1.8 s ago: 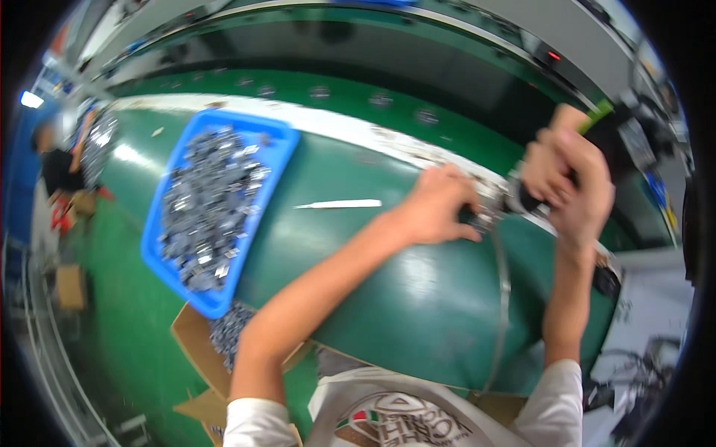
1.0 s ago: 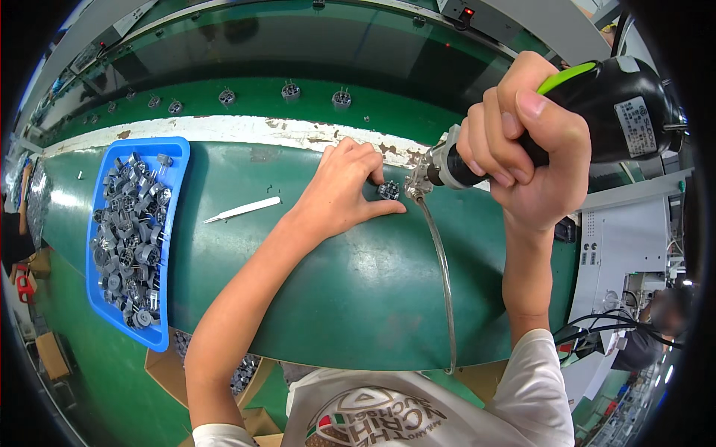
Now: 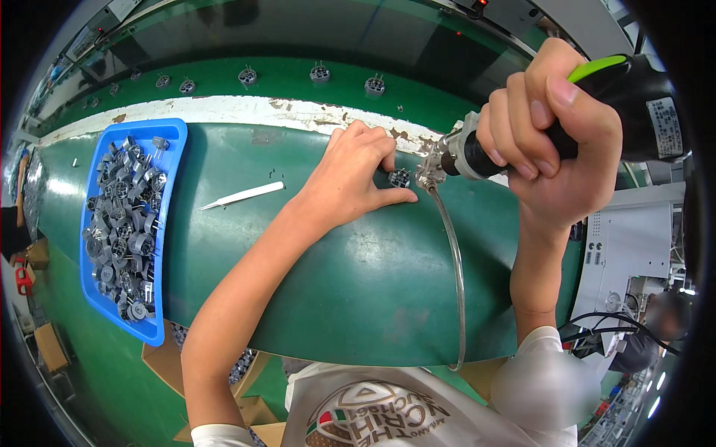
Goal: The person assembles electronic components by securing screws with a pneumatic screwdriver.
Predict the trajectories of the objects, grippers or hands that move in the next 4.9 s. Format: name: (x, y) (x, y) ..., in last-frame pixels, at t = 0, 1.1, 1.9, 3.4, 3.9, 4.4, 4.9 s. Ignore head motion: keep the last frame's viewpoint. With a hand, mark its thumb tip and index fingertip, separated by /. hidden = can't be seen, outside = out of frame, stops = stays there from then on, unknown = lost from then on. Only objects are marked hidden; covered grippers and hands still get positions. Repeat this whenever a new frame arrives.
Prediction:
black pneumatic screwdriver with green lever: (565, 125) (548, 110) (584, 173) (610, 139) (576, 126) (554, 108) (596, 133)
small round gray component: (399, 178) (400, 178) (322, 162) hidden hidden hidden hidden
small round gray component: (247, 76) (247, 76) (247, 76) (427, 170) (418, 172) (415, 172) (417, 167)
left hand: (405, 200)/(380, 171) (405, 200)/(380, 173) (326, 181)/(307, 149) (416, 198)/(417, 169) (414, 195)/(411, 168) (417, 196)/(406, 169) (417, 195)/(398, 162)
right hand: (566, 79)/(544, 115) (552, 57)/(538, 101) (639, 130)/(622, 147) (622, 97)/(602, 117) (576, 82)/(556, 106) (544, 56)/(537, 94) (634, 89)/(619, 117)

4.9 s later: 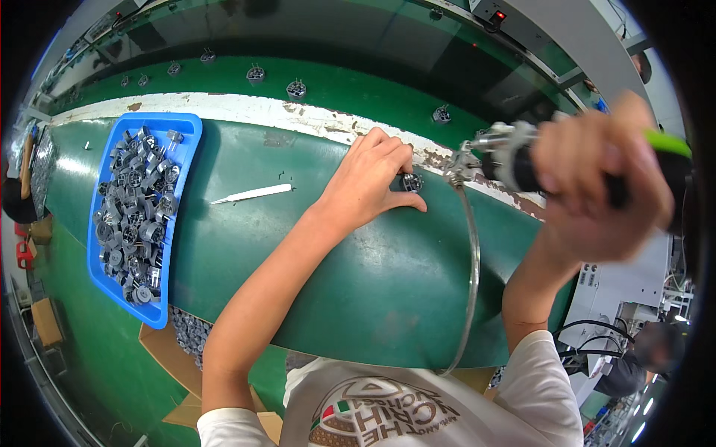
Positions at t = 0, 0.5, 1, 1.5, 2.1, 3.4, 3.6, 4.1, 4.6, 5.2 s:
black pneumatic screwdriver with green lever: (582, 168) (560, 163) (551, 161) (536, 122) (594, 185) (585, 187) (571, 182) (562, 178) (564, 171) (554, 168)
small round gray component: (411, 182) (401, 180) (401, 183) (391, 173) hidden hidden hidden hidden hidden hidden
small round gray component: (295, 89) (295, 89) (295, 89) (295, 89) (295, 89) (424, 190) (421, 190) stops
left hand: (413, 204)/(397, 172) (412, 203)/(389, 170) (411, 205)/(389, 172) (407, 198)/(383, 167) (162, 192)/(141, 173) (412, 208)/(417, 182) stops
right hand: (627, 128)/(608, 154) (571, 119)/(553, 144) (553, 109)/(537, 140) (512, 76)/(506, 116) (594, 150)/(587, 140) (622, 165)/(595, 156) (608, 156)/(579, 146) (604, 149)/(572, 138) (606, 145)/(574, 134) (594, 138)/(563, 130)

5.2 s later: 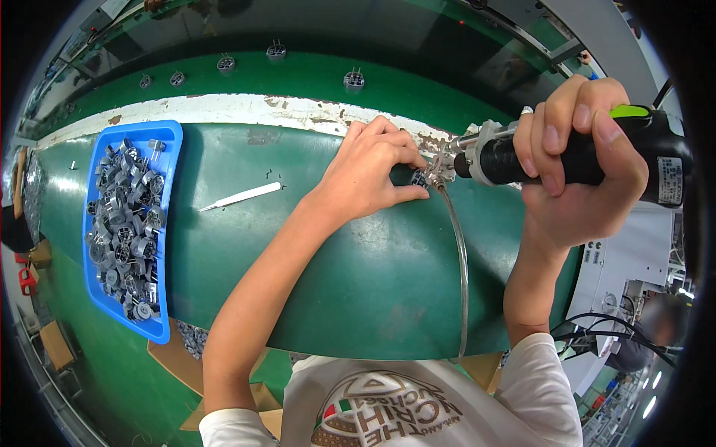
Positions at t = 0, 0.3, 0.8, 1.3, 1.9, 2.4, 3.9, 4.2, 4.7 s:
black pneumatic screwdriver with green lever: (571, 155) (561, 126) (602, 184) (576, 178) (577, 153) (577, 132) (666, 225) (658, 235) (592, 201)
small round gray component: (354, 79) (354, 79) (354, 79) (354, 79) (354, 79) (354, 79) (354, 79) (486, 149) (440, 194)
left hand: (417, 196)/(417, 169) (419, 196)/(415, 168) (420, 199)/(402, 162) (421, 199)/(400, 162) (421, 199)/(401, 162) (416, 196)/(395, 163) (431, 114)/(417, 94) (445, 163)/(442, 140) (420, 205)/(426, 177)
right hand: (613, 124)/(580, 114) (593, 81)/(563, 95) (683, 186)/(665, 172) (632, 149)/(602, 142) unknown

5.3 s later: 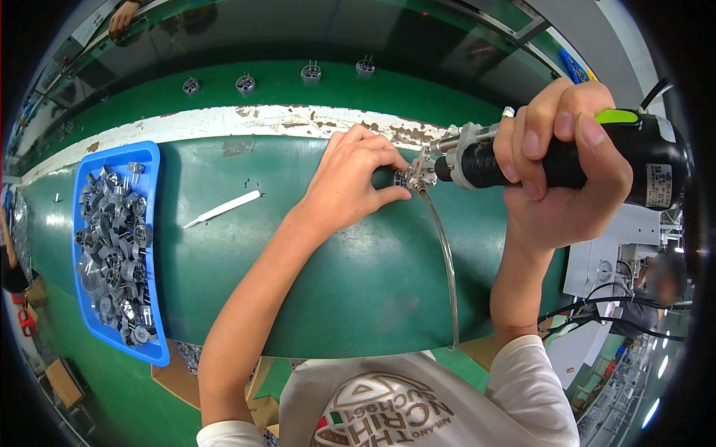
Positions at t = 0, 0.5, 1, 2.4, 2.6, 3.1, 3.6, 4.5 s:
black pneumatic screwdriver with green lever: (556, 162) (539, 120) (602, 173) (544, 135) (541, 115) (604, 198) (616, 188) (574, 179)
small round gray component: (402, 179) (399, 177) (397, 178) (395, 178) (398, 178) (193, 193) hidden hidden
small round gray component: (190, 85) (190, 85) (190, 85) (190, 85) (190, 85) (190, 85) (190, 85) (413, 201)
left hand: (401, 196)/(400, 169) (402, 195)/(396, 166) (404, 195)/(384, 166) (407, 195)/(383, 166) (406, 193)/(383, 166) (203, 200)/(183, 178) (257, 91)/(238, 78) (402, 207)/(401, 184)
right hand: (596, 127)/(561, 124) (570, 72)/(543, 90) unknown

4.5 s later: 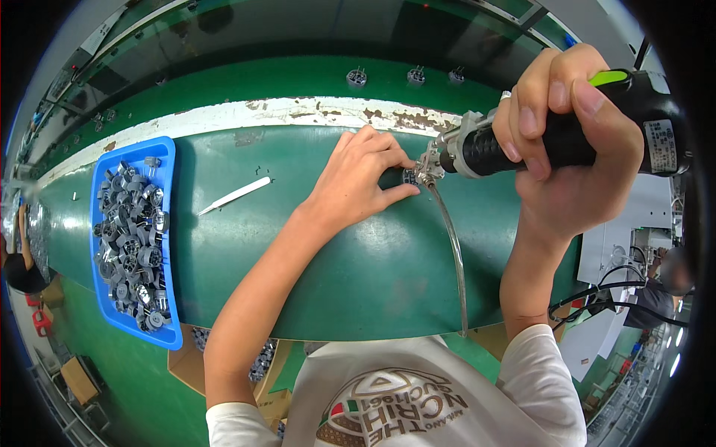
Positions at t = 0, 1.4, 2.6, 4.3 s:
black pneumatic screwdriver with green lever: (559, 136) (512, 78) (563, 149) (643, 188)
small round gray component: (356, 77) (356, 77) (356, 77) (445, 92)
left hand: (409, 191)/(406, 168) (408, 192)/(394, 167) (410, 189)/(394, 166) (449, 105)/(430, 83)
right hand: (585, 92)/(548, 100) (494, 21)/(478, 45) (589, 111)/(554, 115) (662, 141)/(638, 151)

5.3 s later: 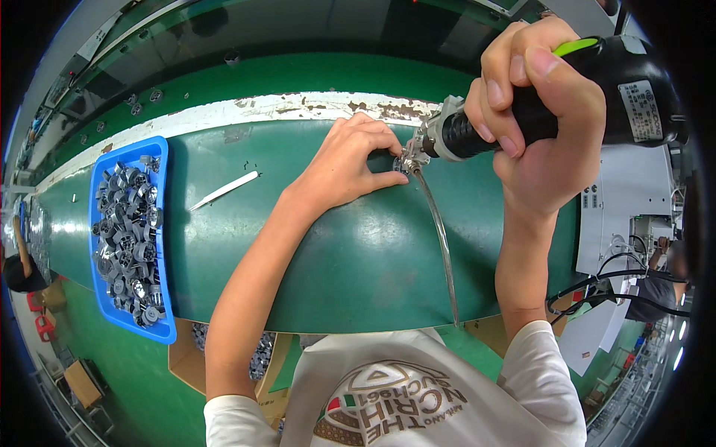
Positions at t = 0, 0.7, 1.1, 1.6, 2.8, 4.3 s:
black pneumatic screwdriver with green lever: (543, 108) (505, 89) (488, 68) (580, 134) (517, 90) (592, 141)
small round gray component: (232, 58) (232, 58) (232, 58) (232, 58) (232, 58) (392, 133)
left hand: (399, 178)/(393, 155) (400, 180)/(391, 155) (399, 179)/(388, 153) (405, 180)/(388, 151) (402, 177)/(385, 151) (389, 142)/(390, 122)
right hand: (542, 44)/(507, 58) (516, 36)/(487, 51) (462, 6)/(455, 32) (624, 99)/(600, 93) (517, 40)/(502, 56) (639, 104)/(614, 113)

